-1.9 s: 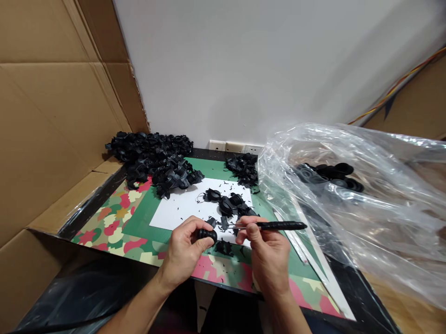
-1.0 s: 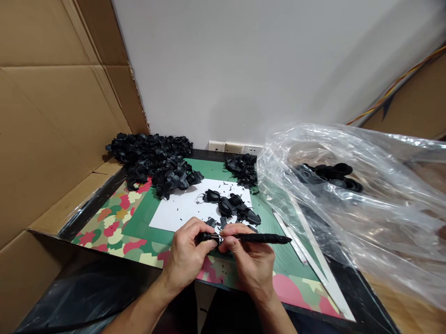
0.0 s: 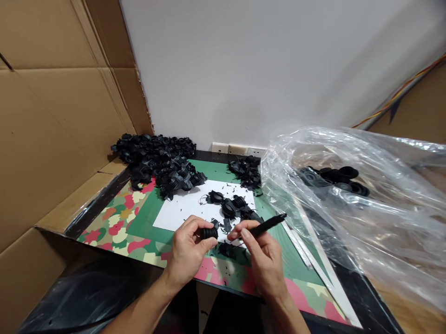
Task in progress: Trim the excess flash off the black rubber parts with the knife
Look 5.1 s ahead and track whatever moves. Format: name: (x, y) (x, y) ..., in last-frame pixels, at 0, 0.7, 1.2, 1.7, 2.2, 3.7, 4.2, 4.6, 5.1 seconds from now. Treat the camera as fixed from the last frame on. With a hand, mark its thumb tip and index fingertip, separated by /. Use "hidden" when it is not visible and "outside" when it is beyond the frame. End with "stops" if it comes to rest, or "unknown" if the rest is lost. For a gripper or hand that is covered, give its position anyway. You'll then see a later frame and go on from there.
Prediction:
black-handled trimming knife: (262, 227) (239, 227) (240, 224) (237, 225) (271, 227) (297, 227) (265, 238) (261, 240) (278, 220)
left hand: (215, 238)/(213, 228) (222, 240)/(213, 215) (218, 233)/(212, 219) (210, 227)/(212, 220) (207, 225)/(208, 225) (210, 234)/(213, 233) (210, 233)/(212, 230) (211, 234)/(215, 232) (210, 233)/(212, 228)
right hand: (243, 228)/(237, 231) (224, 227)/(224, 237) (221, 227)/(222, 233) (218, 226)/(219, 237) (254, 226)/(239, 225) (261, 213)/(260, 214) (236, 233)/(234, 232) (229, 236)/(228, 236) (256, 218)/(251, 223)

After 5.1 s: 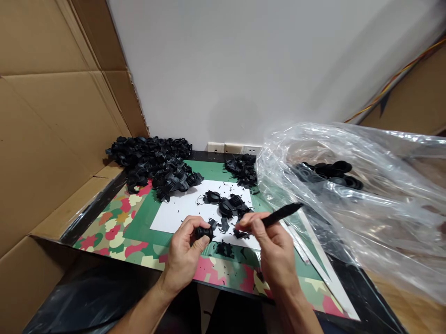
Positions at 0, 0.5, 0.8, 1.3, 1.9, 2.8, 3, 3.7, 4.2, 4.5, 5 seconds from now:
black-handled trimming knife: (273, 218) (228, 223) (228, 223) (259, 229) (262, 235) (255, 231) (246, 249) (268, 234) (260, 236) (253, 264) (274, 232)
left hand: (207, 234)/(209, 229) (208, 230)/(206, 227) (207, 227)/(206, 228) (204, 224)/(204, 225) (205, 228)/(206, 228) (207, 230)/(211, 231) (210, 232)/(212, 233) (211, 234)/(212, 232) (211, 234)/(213, 233) (216, 238)/(216, 238) (213, 236)/(213, 232)
right hand: (252, 217)/(247, 223) (216, 229)/(217, 238) (214, 229)/(216, 238) (246, 223)/(231, 225) (232, 229)/(232, 225) (226, 229)/(226, 229) (222, 235)/(219, 237) (235, 230)/(235, 230) (229, 233)/(229, 233) (232, 237)/(225, 240) (244, 227)/(244, 227)

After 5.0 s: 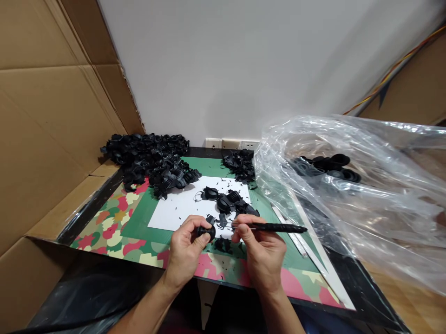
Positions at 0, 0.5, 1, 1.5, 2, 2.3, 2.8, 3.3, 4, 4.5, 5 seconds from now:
black-handled trimming knife: (270, 227) (255, 230) (269, 237) (266, 229) (254, 230) (252, 229) (288, 238) (254, 230) (242, 232) (238, 231) (210, 240)
round black rubber part: (203, 233) (205, 233) (209, 244) (206, 233) (207, 234) (207, 233) (207, 240) (204, 234) (203, 231) (203, 233) (203, 235)
left hand: (209, 233)/(209, 230) (209, 234)/(212, 230) (215, 241)/(217, 238) (210, 235)/(212, 228) (212, 237)/(215, 229) (211, 236)/(215, 229) (213, 240)/(216, 236) (209, 235)/(213, 231) (206, 231)/(211, 228) (205, 232)/(212, 228) (199, 234)/(212, 231)
right hand: (241, 223)/(240, 223) (226, 230)/(227, 230) (239, 221)/(234, 225) (236, 226)/(235, 226) (225, 229)/(225, 230) (225, 230)/(224, 229) (246, 220)/(244, 224) (227, 232)/(226, 233) (224, 238)/(221, 244) (219, 236)/(215, 238) (216, 234)/(209, 241)

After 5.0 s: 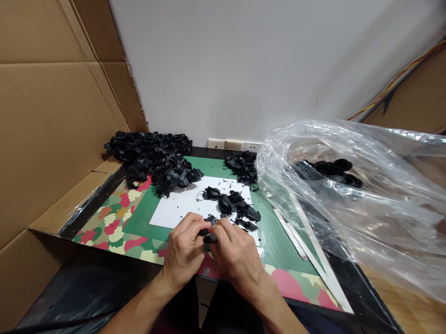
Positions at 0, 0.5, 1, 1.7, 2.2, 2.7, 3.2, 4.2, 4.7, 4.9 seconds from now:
black-handled trimming knife: (211, 238) (252, 213) (237, 218) (253, 225) (256, 227) (256, 229) (248, 254) (258, 231) (256, 246) (286, 228)
left hand: (201, 232)/(213, 229) (205, 231)/(210, 225) (214, 236)/(214, 221) (210, 230)/(210, 226) (211, 231)/(210, 227) (212, 233)/(210, 228) (217, 238)/(213, 236) (215, 237)/(213, 233) (220, 240)/(215, 238) (219, 241)/(216, 237)
right hand: (217, 232)/(210, 240) (231, 219)/(231, 227) (217, 223)/(217, 233) (230, 222)/(228, 229) (228, 227)/(226, 225) (225, 228)/(225, 227) (230, 229)/(224, 230) (228, 231)/(226, 232) (227, 232)/(223, 235) (252, 216)/(249, 217)

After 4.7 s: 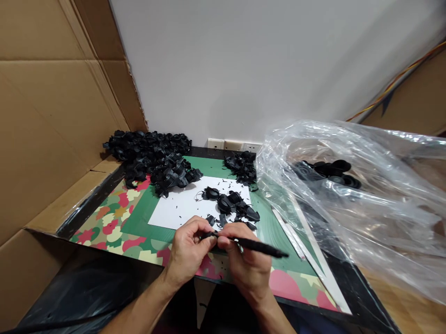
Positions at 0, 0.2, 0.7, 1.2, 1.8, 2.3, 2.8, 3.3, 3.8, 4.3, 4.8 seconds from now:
black-handled trimming knife: (255, 246) (285, 228) (243, 225) (237, 220) (236, 221) (231, 228) (233, 228) (232, 227) (229, 223) (259, 218) (253, 227)
round black rubber part: (208, 237) (210, 237) (212, 235) (211, 231) (206, 228) (209, 238) (211, 240) (209, 235) (205, 229) (198, 223) (194, 217)
left hand: (219, 240)/(214, 238) (218, 241)/(215, 237) (215, 236)/(211, 229) (216, 235)/(211, 226) (210, 236)/(209, 222) (210, 246)/(206, 228) (210, 240)/(206, 228) (207, 230)/(204, 227) (205, 227)/(206, 225) (196, 223)/(193, 219) (193, 209)/(193, 215)
right hand: (226, 232)/(222, 235) (251, 216)/(248, 217) (231, 227)/(227, 231) (230, 230)/(226, 231) (224, 228)/(222, 233) (216, 235)/(219, 242) (217, 235)/(220, 240) (216, 231)/(216, 230) (214, 228)/(212, 228) (248, 221)/(242, 217) (236, 221)/(232, 230)

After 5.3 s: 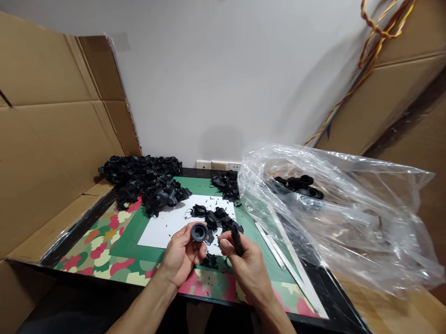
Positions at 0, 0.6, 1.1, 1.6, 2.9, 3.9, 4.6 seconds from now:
black-handled trimming knife: (236, 239) (257, 232) (249, 237) hidden (209, 210) (193, 208) (217, 205)
round black rubber part: (199, 233) (250, 227) (229, 222) hidden (327, 201) stops
cluster of black rubber parts joined by flash: (213, 217) (213, 217) (213, 217) (213, 217) (196, 215) (206, 220) (199, 228)
left hand: (199, 222)/(204, 224) (215, 223)/(217, 226) (202, 219)/(202, 218) (200, 212)/(200, 213) (200, 220)/(195, 221) (192, 213)/(188, 224) (196, 222)/(190, 229)
right hand: (223, 238)/(222, 246) (244, 224)/(239, 228) (235, 226)/(234, 230) unknown

